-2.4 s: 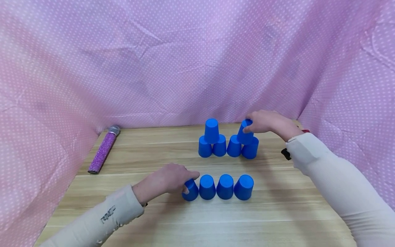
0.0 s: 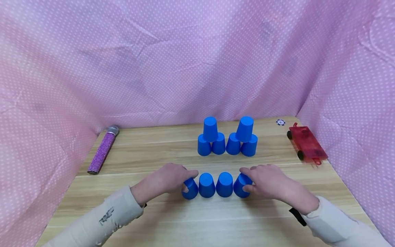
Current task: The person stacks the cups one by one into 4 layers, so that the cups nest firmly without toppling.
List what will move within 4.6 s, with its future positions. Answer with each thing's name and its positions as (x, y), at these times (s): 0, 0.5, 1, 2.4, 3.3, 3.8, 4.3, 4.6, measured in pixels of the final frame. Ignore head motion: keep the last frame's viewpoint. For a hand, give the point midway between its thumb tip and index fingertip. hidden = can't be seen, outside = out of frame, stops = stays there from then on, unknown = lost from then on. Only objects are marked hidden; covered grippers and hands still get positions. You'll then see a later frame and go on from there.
blue plastic cup: (190, 188) (190, 188) (188, 185) (229, 126) stops
left hand: (188, 190) (187, 189) (185, 184) (233, 121) (231, 122) (231, 124) (230, 124) (232, 120)

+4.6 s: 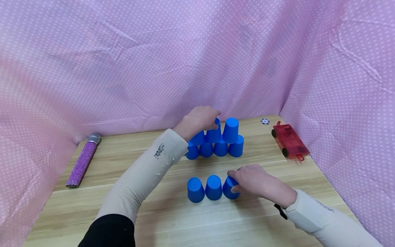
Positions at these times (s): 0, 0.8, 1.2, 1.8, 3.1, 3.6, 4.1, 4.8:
blue plastic cup: (231, 187) (231, 187) (231, 187) (231, 187) (235, 171) (234, 146) (234, 128) (227, 112)
left hand: (217, 122) (199, 169) (194, 186) (197, 191) (196, 194) stops
right hand: (231, 188) (231, 190) (230, 189) (230, 188) (234, 168) (235, 144) (233, 123) (223, 103)

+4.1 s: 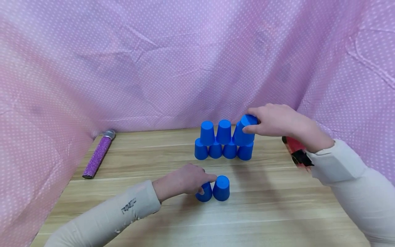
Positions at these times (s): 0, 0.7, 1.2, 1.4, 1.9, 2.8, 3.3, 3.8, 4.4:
blue plastic cup: (246, 130) (239, 115) (234, 113) stops
right hand: (245, 125) (236, 106) (232, 104) (232, 103) (233, 103) (234, 104) (237, 99) (228, 150) (219, 186)

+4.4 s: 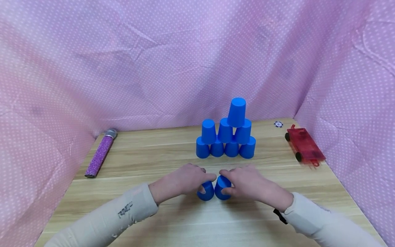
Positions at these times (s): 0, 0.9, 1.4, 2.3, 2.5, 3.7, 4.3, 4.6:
blue plastic cup: (206, 190) (206, 190) (203, 180) (213, 108) (215, 109) (217, 112) stops
left hand: (207, 191) (207, 191) (207, 178) (216, 100) (218, 98) (222, 102) stops

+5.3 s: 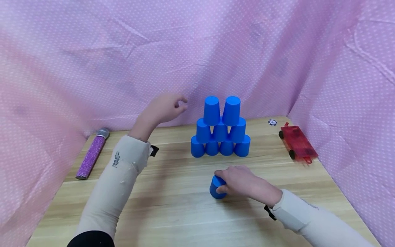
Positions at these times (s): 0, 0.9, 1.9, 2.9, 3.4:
blue plastic cup: (218, 187) (218, 187) (218, 187) (220, 183) (244, 133)
left hand: (186, 106) (194, 150) stops
right hand: (215, 188) (215, 187) (215, 188) (218, 181) (242, 131)

